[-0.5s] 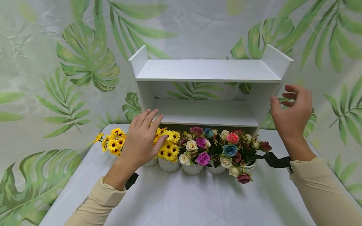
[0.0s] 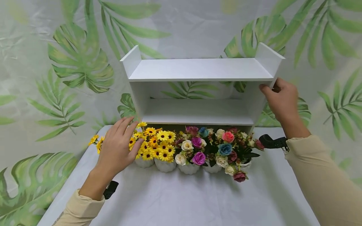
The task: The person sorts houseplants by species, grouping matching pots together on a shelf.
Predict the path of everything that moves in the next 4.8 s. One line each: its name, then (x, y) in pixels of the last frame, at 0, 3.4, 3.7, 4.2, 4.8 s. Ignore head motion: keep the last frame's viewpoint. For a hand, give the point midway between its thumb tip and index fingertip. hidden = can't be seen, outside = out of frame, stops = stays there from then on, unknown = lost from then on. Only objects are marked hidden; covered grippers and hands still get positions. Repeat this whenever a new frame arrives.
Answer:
orange-yellow sunflowers in white pot with twine: (103, 146) hidden (100, 143) (79, 133) (89, 112)

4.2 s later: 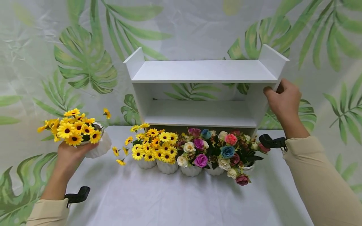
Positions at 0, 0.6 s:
orange-yellow sunflowers in white pot with twine: (82, 133) (95, 112)
left hand: (96, 135) (108, 115)

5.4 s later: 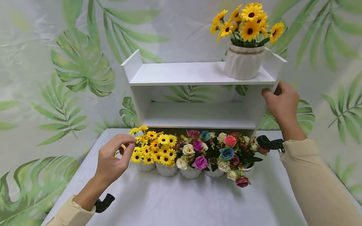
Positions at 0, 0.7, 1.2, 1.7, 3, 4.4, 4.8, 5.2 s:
yellow sunflowers in white ribbed pot: (143, 151) (143, 151) (143, 151) (143, 151) (142, 151) (112, 129) (122, 118) (134, 81)
left hand: (139, 144) (138, 169) (136, 158) (138, 153) (148, 154) (121, 137) (131, 127) (141, 93)

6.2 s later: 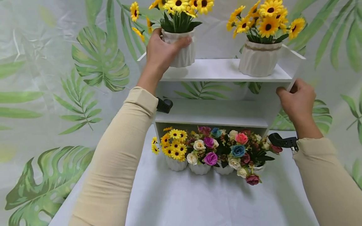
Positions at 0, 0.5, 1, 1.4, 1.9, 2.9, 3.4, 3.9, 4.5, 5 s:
yellow sunflowers in white ribbed pot: (178, 29) (191, 36) (201, 38) (207, 38) (213, 38) stops
left hand: (183, 36) (194, 44) (202, 44) (205, 44) (211, 46) (170, 128) (172, 166) (174, 155) (182, 153) (181, 153)

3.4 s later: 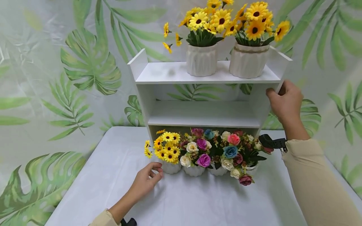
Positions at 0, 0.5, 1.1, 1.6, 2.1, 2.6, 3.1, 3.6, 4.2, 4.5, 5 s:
yellow sunflowers in white ribbed pot: (169, 152) (168, 152) (168, 152) (168, 152) (163, 152) (150, 148) (146, 135) (144, 120) (131, 64) (132, 39) (154, 39)
left hand: (166, 168) (169, 157) (176, 155) (175, 155) (170, 155) (157, 153) (152, 141) (149, 126) (141, 78) (140, 50) (160, 48)

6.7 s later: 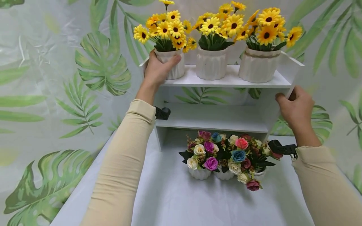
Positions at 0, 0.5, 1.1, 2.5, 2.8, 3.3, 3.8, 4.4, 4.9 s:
purple and cream roses in white pot: (201, 156) (201, 156) (201, 156) (201, 154) (201, 155) (201, 155) (201, 155) (173, 146) (164, 130)
left hand: (170, 52) (167, 55) (178, 134) (207, 158) (208, 159) (207, 160) (206, 160) (179, 150) (172, 137)

